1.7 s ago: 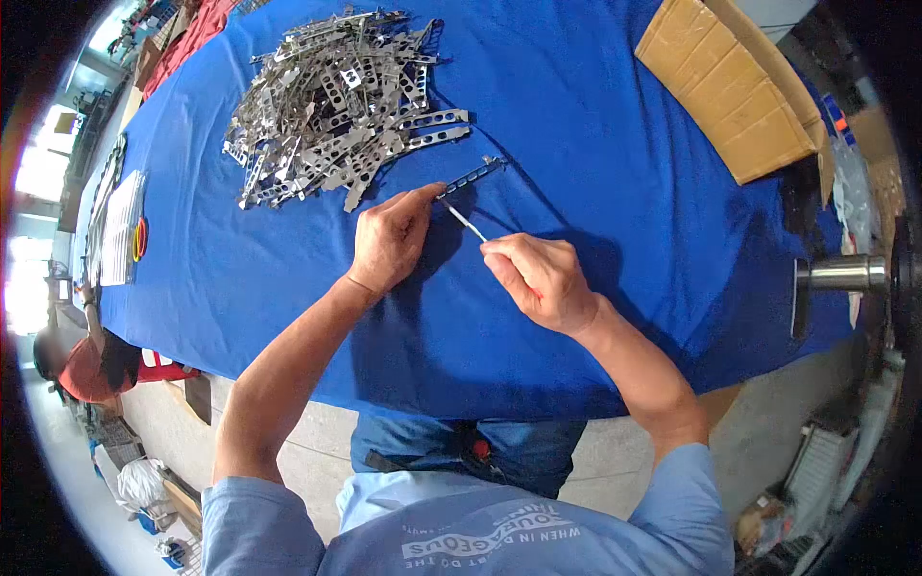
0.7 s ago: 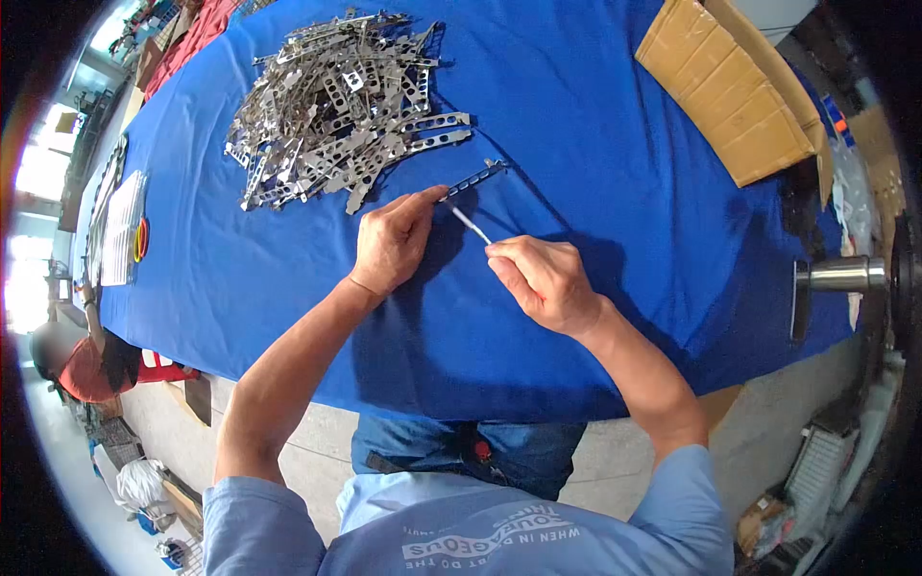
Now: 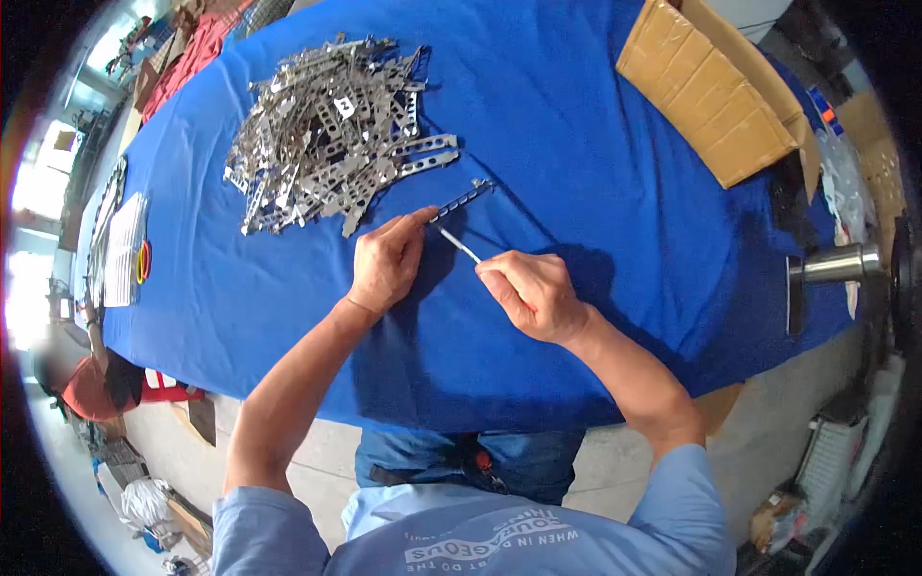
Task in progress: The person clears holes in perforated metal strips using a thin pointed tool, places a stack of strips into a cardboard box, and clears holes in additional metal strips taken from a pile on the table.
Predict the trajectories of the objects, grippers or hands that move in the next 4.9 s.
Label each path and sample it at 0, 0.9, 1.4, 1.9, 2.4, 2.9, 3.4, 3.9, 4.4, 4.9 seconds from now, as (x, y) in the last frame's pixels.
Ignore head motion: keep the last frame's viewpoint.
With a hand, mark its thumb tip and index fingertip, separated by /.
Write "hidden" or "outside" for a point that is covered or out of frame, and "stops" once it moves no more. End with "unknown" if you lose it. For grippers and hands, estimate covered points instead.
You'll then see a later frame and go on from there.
thin pointed tool with red handle: (468, 252) (475, 269) (475, 263) (476, 261) (477, 258) (477, 255) (490, 242) (485, 231) stops
perforated metal strip: (455, 203) (592, 160) stops
left hand: (418, 228)/(431, 209) (511, 166)/(489, 149) (358, 218)/(352, 206) (353, 227)/(345, 216) (331, 214)/(316, 210) (398, 228)/(401, 235) (383, 230)/(390, 219) (391, 231)/(402, 217) stops
right hand: (481, 276)/(489, 275) (483, 293)/(499, 293) (484, 290)/(498, 289) (485, 285)/(499, 286) (485, 284)/(499, 284) (488, 282)/(499, 280) (503, 266)/(508, 267) (497, 259)/(503, 255) (500, 250)/(503, 249) (496, 261)/(502, 255)

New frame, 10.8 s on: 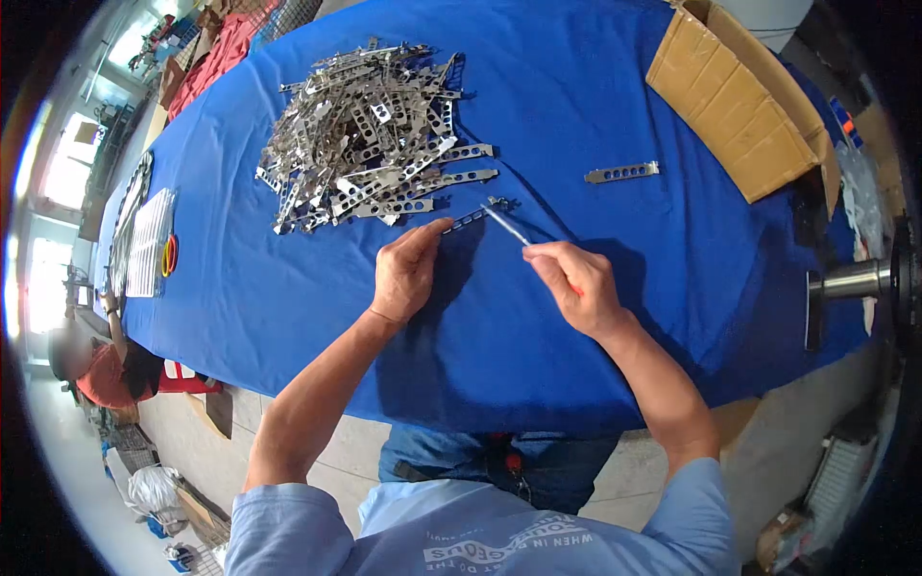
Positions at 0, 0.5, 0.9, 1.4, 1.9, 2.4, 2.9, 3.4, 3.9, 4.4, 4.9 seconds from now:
thin pointed tool with red handle: (519, 235) (518, 242) (516, 247) (510, 242) (508, 246) (517, 246) (510, 246) (511, 247) (512, 247) (495, 254) (489, 251)
right hand: (535, 257)/(536, 257) (535, 263)/(537, 264) (537, 268)/(537, 265) (526, 268)/(530, 262) (523, 273)/(529, 269) (526, 272)/(533, 265) (525, 270)/(529, 267) (524, 274)/(530, 266) (527, 272)/(531, 266) (517, 281)/(512, 270) (520, 274)/(513, 271)

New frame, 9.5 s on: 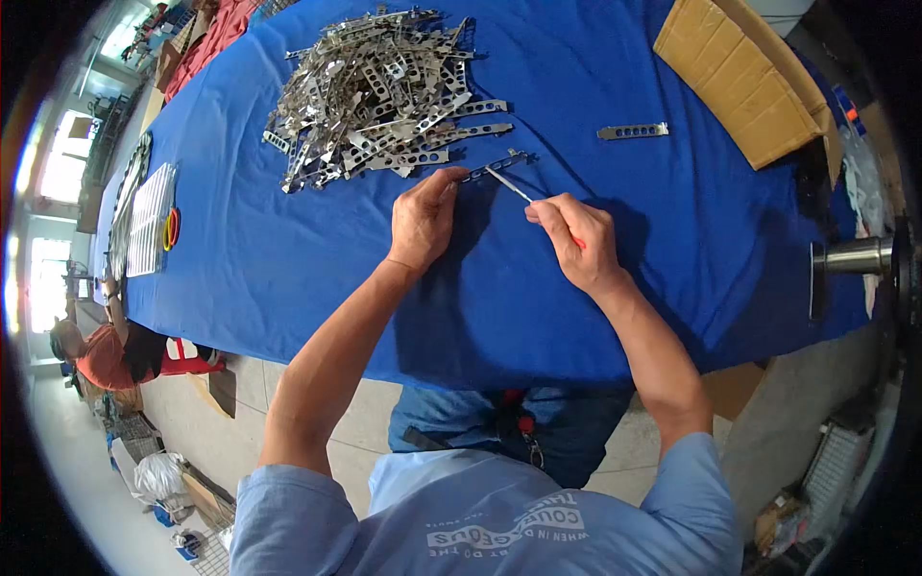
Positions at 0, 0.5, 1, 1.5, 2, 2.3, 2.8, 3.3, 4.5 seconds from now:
thin pointed tool with red handle: (521, 193) (518, 196) (521, 198) (509, 201) (512, 201) (514, 199) (516, 198) (515, 198) (503, 200)
right hand: (538, 207)/(540, 211) (535, 209)/(538, 215) (539, 212)/(542, 220) (522, 224)/(526, 220) (527, 220)/(532, 222) (529, 217)/(534, 219) (526, 221)/(534, 220) (527, 219)/(535, 218) (514, 227)/(524, 223)

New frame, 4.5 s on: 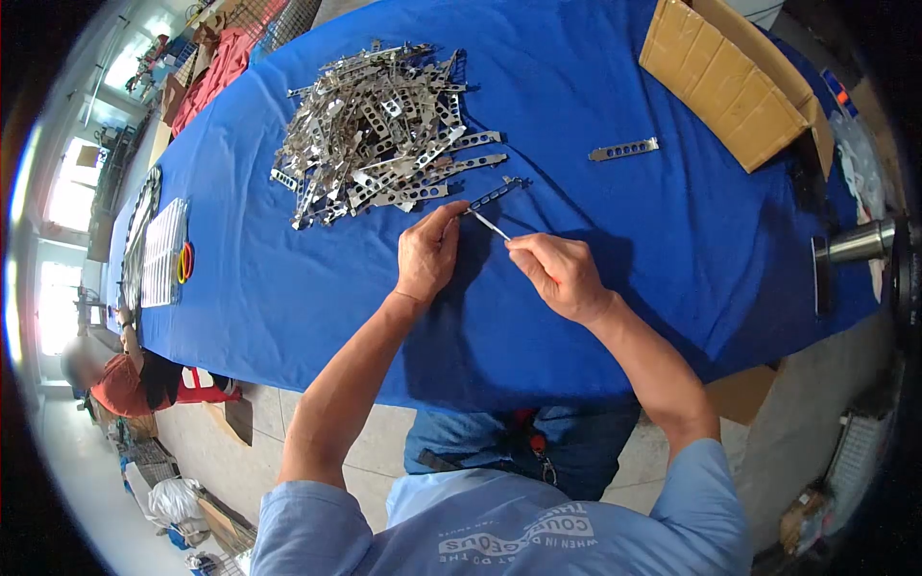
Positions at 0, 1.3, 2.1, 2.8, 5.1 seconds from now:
perforated metal strip: (487, 199) (635, 148) (624, 142) stops
left hand: (456, 218)/(464, 203) (611, 163)/(605, 150) (451, 527)/(463, 521) (430, 544)/(439, 535) unknown
right hand: (510, 256)/(519, 251) (516, 282)/(513, 265) (516, 262)/(519, 261) (519, 260)/(521, 261) unknown

